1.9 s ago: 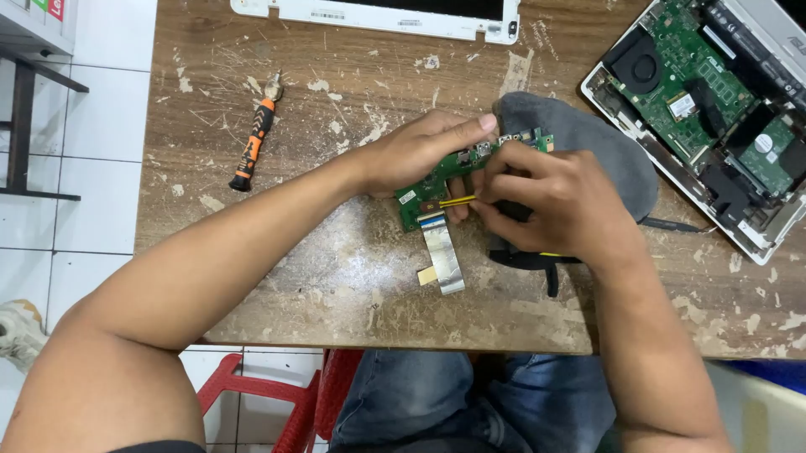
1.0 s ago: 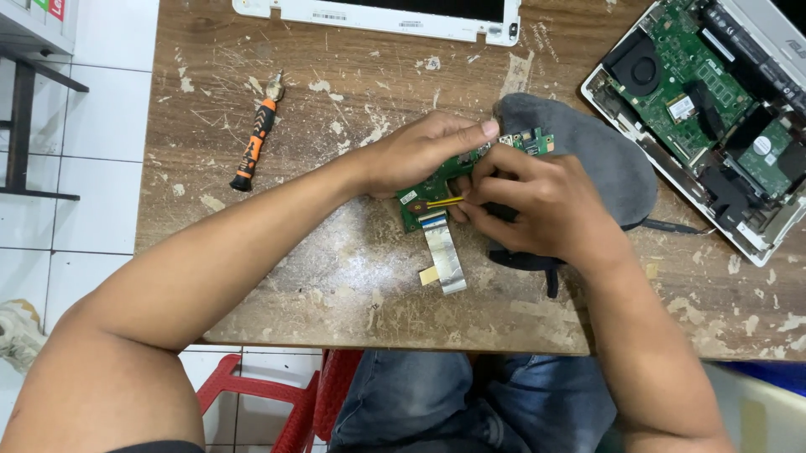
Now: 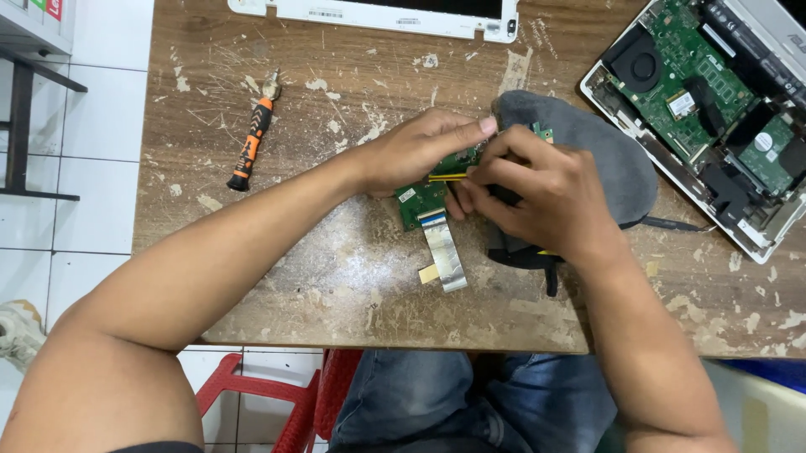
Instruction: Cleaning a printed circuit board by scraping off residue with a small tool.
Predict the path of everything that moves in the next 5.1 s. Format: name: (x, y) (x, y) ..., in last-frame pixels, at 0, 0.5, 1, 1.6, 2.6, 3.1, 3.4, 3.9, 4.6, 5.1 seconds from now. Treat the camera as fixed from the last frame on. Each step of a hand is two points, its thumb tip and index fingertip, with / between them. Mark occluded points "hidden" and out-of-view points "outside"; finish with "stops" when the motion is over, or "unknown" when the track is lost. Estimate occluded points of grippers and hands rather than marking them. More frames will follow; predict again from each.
small yellow-handled brush tool: (465, 176) (489, 162) (480, 175) (483, 182) (453, 194) (461, 189) (456, 187) (468, 200) (465, 200) (475, 188)
right hand: (467, 174)/(482, 184) (494, 161)/(507, 174) (483, 176)/(499, 184) (484, 183)/(501, 189) (458, 192)/(474, 204) (464, 189)/(484, 198) (460, 186)/(476, 199) (462, 200)/(488, 203) (456, 206)/(481, 197) (473, 189)/(499, 183)

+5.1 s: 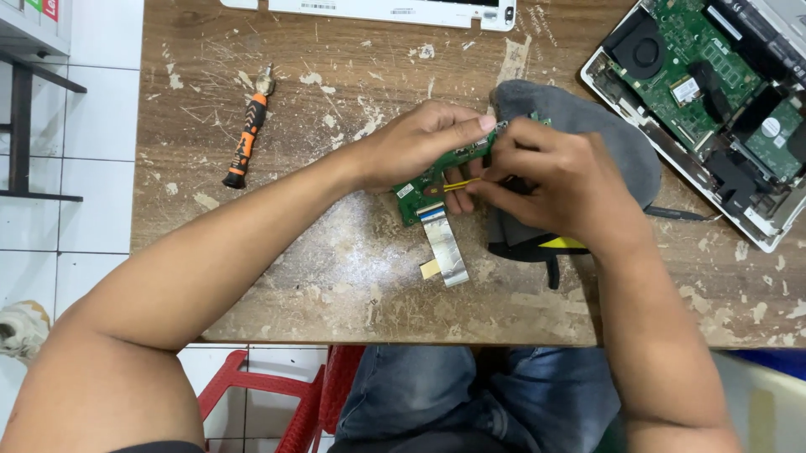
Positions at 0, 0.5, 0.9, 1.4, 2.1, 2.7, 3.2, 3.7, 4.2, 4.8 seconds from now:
small yellow-handled brush tool: (475, 181) (473, 167) (479, 164) (465, 163) (481, 170) (480, 159) (480, 159) (454, 174) (467, 165) (495, 157)
right hand: (472, 182)/(498, 176) (458, 172)/(493, 170) (470, 167)/(497, 170) (449, 163)/(485, 169) (470, 170)/(507, 170) (471, 156)/(501, 162) (471, 155)/(495, 162) (442, 175)/(475, 176) (456, 165)/(486, 168) (487, 157)/(518, 160)

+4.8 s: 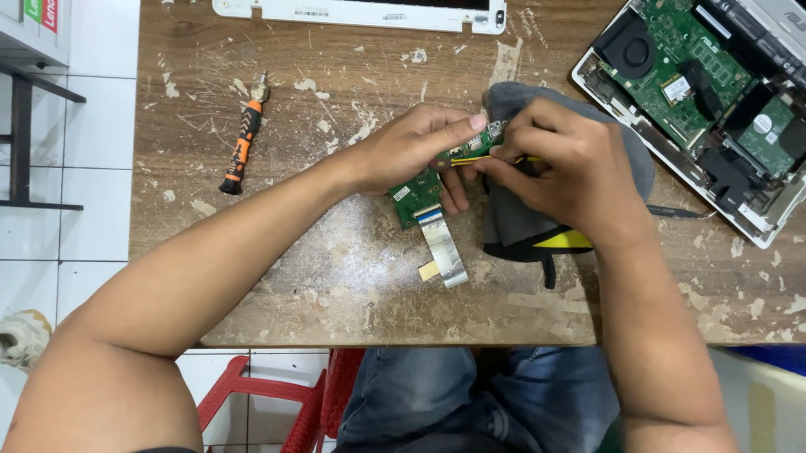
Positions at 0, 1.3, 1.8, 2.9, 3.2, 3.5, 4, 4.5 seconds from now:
small yellow-handled brush tool: (489, 159) (475, 162) (491, 160) (480, 173) (484, 164) (464, 171) (466, 170) (495, 160)
left hand: (484, 123)/(481, 170) (482, 119)/(494, 165) (485, 124)/(484, 169) (484, 121)/(476, 171) (483, 122)/(490, 169) (480, 118)/(484, 163) (453, 72)/(488, 121) (452, 74)/(494, 128)
right hand: (480, 159)/(511, 162) (464, 166)/(493, 164) (482, 168)/(514, 164) (470, 177)/(500, 175) (473, 170)/(506, 171) (450, 176)/(482, 176) (451, 173)/(479, 173) (483, 164)/(515, 163)

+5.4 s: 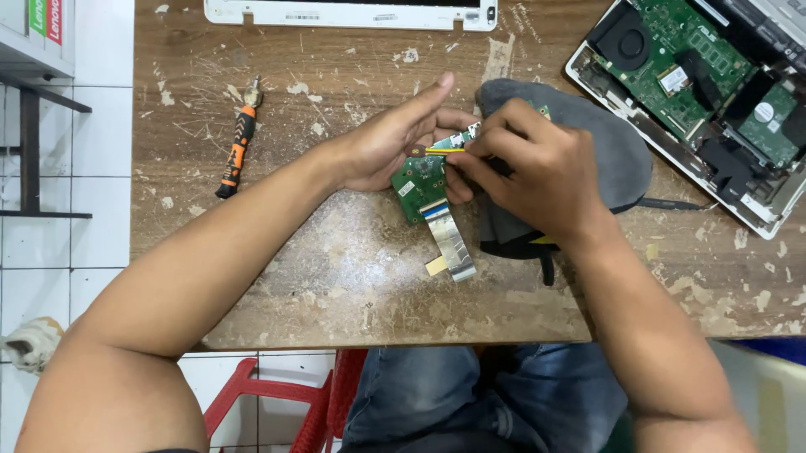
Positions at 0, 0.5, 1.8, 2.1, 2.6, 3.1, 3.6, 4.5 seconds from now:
small yellow-handled brush tool: (463, 151) (475, 172) (507, 153) (491, 157) (513, 148) (521, 137) (514, 148) (538, 140)
left hand: (446, 78)/(481, 121) (450, 83)/(487, 133) (463, 104)/(492, 147) (463, 106)/(492, 149) (464, 106)/(495, 150) (464, 108)/(498, 149) (463, 105)/(489, 142) (465, 110)/(495, 150)
right hand: (447, 150)/(480, 156) (463, 174)/(489, 173) (485, 157)/(530, 150) (471, 156)/(511, 152) (499, 152)/(532, 141) (501, 136)/(543, 135) (496, 155)/(535, 140) (520, 145)/(558, 139)

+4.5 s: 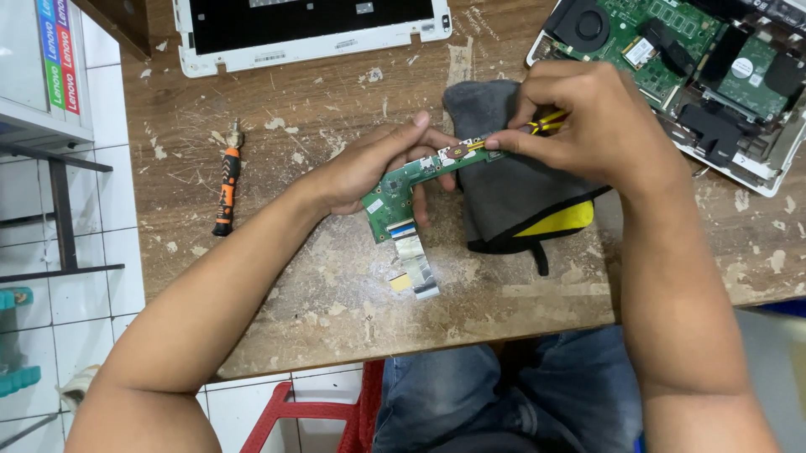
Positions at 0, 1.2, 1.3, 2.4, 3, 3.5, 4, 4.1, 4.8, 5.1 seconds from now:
small yellow-handled brush tool: (506, 136) (539, 129) (548, 121) (526, 143) (546, 134) (534, 152) (537, 162) (539, 166) (543, 146) (545, 145)
left hand: (423, 121)/(467, 152) (434, 135)/(468, 157) (433, 134)/(464, 157) (436, 154)/(465, 167) (433, 147)/(465, 157) (440, 154)/(469, 157) (446, 161)/(471, 160) (440, 155)/(467, 156) stops
right hand: (489, 144)/(526, 132) (519, 147)/(553, 128) (526, 126)/(564, 116) (507, 154)/(551, 140) (526, 145)/(573, 129) (520, 162)/(562, 155) (528, 171)/(569, 162) (530, 177)/(569, 165) (530, 160)/(560, 152) (533, 157)/(567, 148)

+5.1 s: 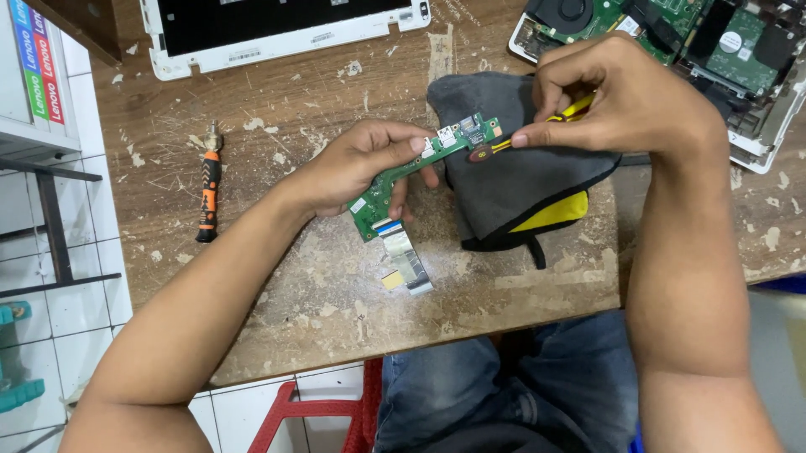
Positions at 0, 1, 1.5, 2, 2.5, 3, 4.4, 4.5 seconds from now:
green circuit board with ribbon cable: (398, 170) (387, 169) (382, 175) (383, 179) (380, 187) stops
small yellow-handled brush tool: (530, 132) (517, 126) (494, 135) (490, 142) (486, 150) (481, 146) stops
left hand: (422, 149)/(452, 146) (415, 152)/(430, 165) (398, 155)/(424, 165) (409, 154)/(434, 164) (415, 157)/(432, 189) (417, 151)/(431, 190) (424, 162)/(398, 204) (421, 160)/(401, 202)
right hand: (519, 146)/(554, 135) (499, 136)/(538, 120) (474, 150)/(466, 147) (454, 150)/(497, 155) (443, 168)/(498, 165) (437, 159)/(491, 159) stops

